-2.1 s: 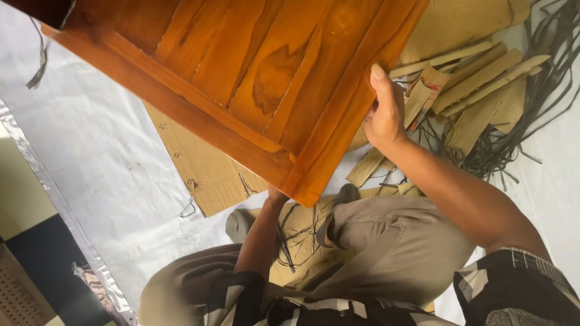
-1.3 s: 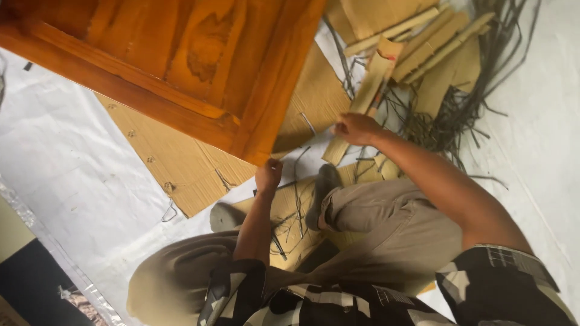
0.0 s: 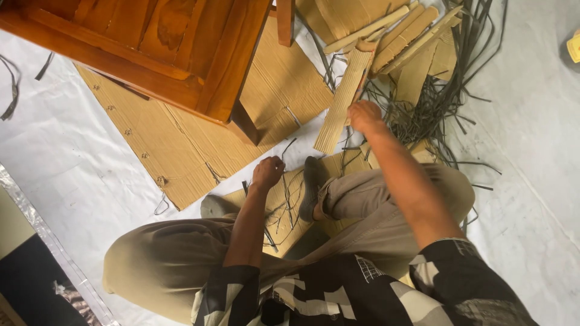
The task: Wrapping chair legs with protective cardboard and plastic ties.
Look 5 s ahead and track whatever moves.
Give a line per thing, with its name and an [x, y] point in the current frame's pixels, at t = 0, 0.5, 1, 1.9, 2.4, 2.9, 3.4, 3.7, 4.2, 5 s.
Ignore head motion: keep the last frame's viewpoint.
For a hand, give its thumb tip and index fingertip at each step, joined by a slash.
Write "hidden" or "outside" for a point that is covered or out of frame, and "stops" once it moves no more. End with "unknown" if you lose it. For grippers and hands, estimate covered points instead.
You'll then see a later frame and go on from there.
curved cardboard sleeve: [364, 68] [333, 93] [318, 125] [234, 120] [241, 132] [248, 132] [241, 127] [238, 125] [233, 115] [247, 127]
long flat cardboard strip: [343, 101] [343, 101] [343, 101] [343, 101] [314, 106] [324, 104] [346, 90] stops
left hand: [283, 165]/[281, 165] [329, 129]/[308, 105] [298, 136]/[294, 134] [248, 126]/[221, 117] [257, 131]/[225, 123] [262, 133]/[225, 127] [255, 126]/[215, 119] [245, 124]/[211, 114] [241, 126]/[208, 116] [246, 157]/[246, 158]
right hand: [355, 117]/[353, 117] [360, 80]/[359, 90] [312, 90]/[318, 102] [248, 85]/[246, 87] [300, 122]/[308, 108] [323, 114]/[328, 108] [292, 101]/[297, 83] [249, 134]/[245, 104] [243, 134]/[244, 116] [261, 153]/[265, 124]

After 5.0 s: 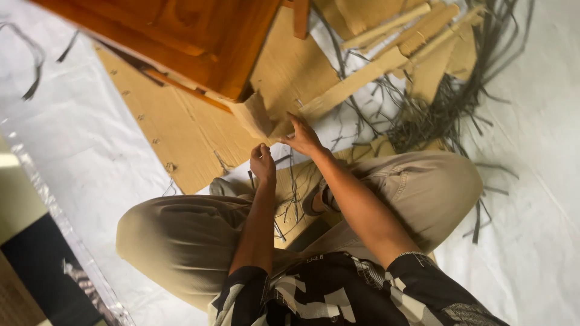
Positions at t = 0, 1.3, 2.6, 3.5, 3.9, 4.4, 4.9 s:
curved cardboard sleeve: [252, 114] [252, 114] [252, 114] [252, 114] [252, 114] [252, 114] [271, 111]
black plastic tie: hidden hidden [388, 159] [395, 125] [347, 110] [352, 101] [292, 92]
left hand: [263, 143]/[262, 144] [333, 170]/[329, 169] [333, 168]/[329, 168] [390, 146]/[390, 150] [344, 117]/[350, 120] [293, 123]/[282, 125] [284, 104]/[245, 96]
right hand: [278, 139]/[286, 112] [409, 145]/[421, 144] [387, 154]/[391, 154] [398, 113]/[387, 112] [355, 113]/[351, 120] [347, 101]/[349, 105] [292, 100]/[290, 97]

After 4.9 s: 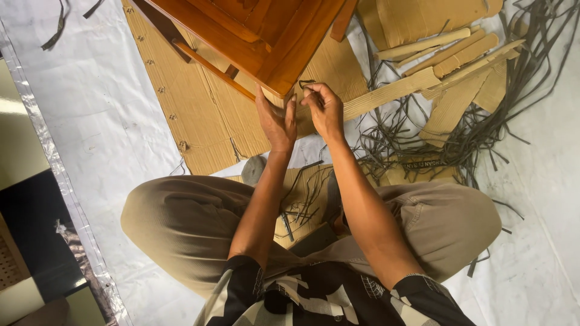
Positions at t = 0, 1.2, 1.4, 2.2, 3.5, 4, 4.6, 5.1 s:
curved cardboard sleeve: [279, 102] [281, 115] [280, 116] [277, 112] [266, 88] stops
black plastic tie: [305, 84] hidden hidden [245, 107] [286, 99] [280, 103] [283, 112] [279, 111]
left hand: [296, 95]/[258, 82] [263, 100]/[268, 65] [259, 83]/[264, 76] [262, 94]/[260, 94] [282, 101]/[282, 105] [285, 104]/[285, 106] [284, 111]/[281, 116] [278, 118]/[280, 118]
right hand: [305, 91]/[303, 89] [272, 104]/[284, 84] [270, 104]/[282, 85] [266, 100]/[286, 85] [295, 99]/[295, 90] [286, 108]/[281, 107] [288, 125]/[287, 130] [274, 106]/[275, 109]

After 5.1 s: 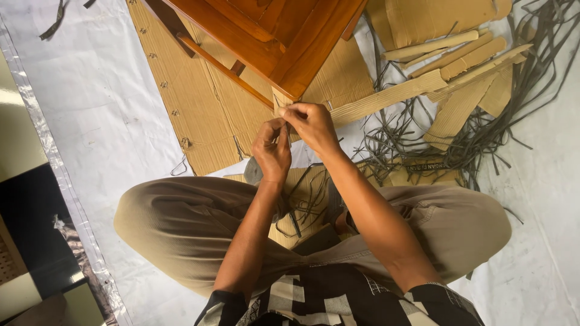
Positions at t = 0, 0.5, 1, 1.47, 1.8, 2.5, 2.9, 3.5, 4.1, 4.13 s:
black plastic tie: [285, 116] [287, 116] [284, 109] [286, 107] [288, 106] [283, 106] [283, 107] [282, 103] [292, 106] [292, 105]
left hand: [284, 123]/[286, 123] [283, 127]/[284, 122] [283, 113]/[283, 118] [280, 104]/[282, 107] [277, 106]/[281, 108] [292, 119]/[289, 118] [278, 114]/[282, 123] [264, 103]/[262, 112] [281, 126]/[281, 132] [275, 123]/[276, 129]
right hand: [280, 110]/[280, 113] [288, 115]/[287, 112] [291, 114]/[287, 114] [290, 113]/[290, 113] [289, 111]/[293, 111] [288, 114]/[287, 112] [292, 116]/[289, 112] [301, 105]/[299, 102] [300, 98]/[301, 98] [300, 98]/[301, 98]

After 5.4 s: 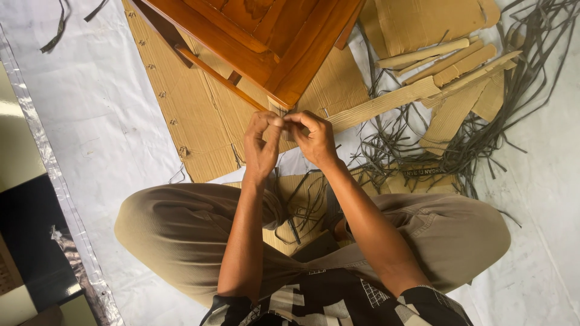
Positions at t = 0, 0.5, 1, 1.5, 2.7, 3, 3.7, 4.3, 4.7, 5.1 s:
left hand: [278, 120]/[284, 129] [282, 113]/[284, 116] [286, 112]/[286, 121] [286, 115]/[287, 122] [286, 114]/[287, 121] [284, 114]/[286, 121] [283, 115]/[280, 114] [273, 105]/[274, 106] [281, 107]/[279, 108] [292, 113]/[290, 114]
right hand: [286, 124]/[282, 120] [288, 120]/[286, 118] [290, 121]/[289, 122] [290, 123]/[289, 124] [294, 120]/[290, 117] [292, 122]/[288, 118] [288, 125]/[287, 119] [295, 122]/[296, 121] [292, 124]/[290, 123] [288, 129]/[287, 129]

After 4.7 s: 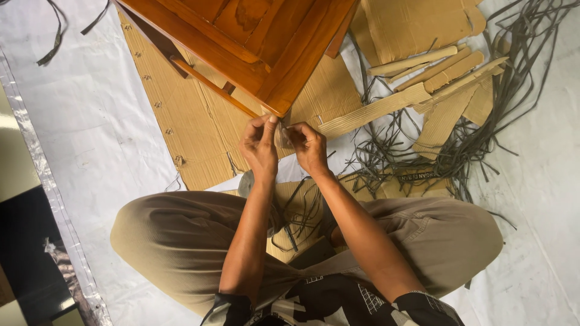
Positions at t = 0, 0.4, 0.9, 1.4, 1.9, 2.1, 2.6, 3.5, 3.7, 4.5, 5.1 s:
black plastic tie: hidden hidden hidden hidden hidden [392, 158] [388, 161] [366, 134] [340, 129] [296, 106] [294, 104]
left hand: [275, 118]/[273, 119] [286, 123]/[284, 124] [283, 128]/[280, 121] [328, 157]/[327, 158] [313, 162]/[312, 161] [313, 174]/[313, 173] [313, 176]/[314, 175] [349, 141]/[346, 138] [346, 134]/[345, 137] [263, 112]/[268, 112] [261, 102]/[266, 96]
right hand: [287, 133]/[285, 132] [283, 138]/[282, 138] [288, 137]/[284, 135] [323, 156]/[322, 153] [383, 161]/[386, 159] [396, 157]/[396, 156] [387, 162]/[389, 160] [374, 130]/[371, 131] [349, 140]/[350, 143] [304, 111]/[299, 107] [301, 114]/[296, 108]

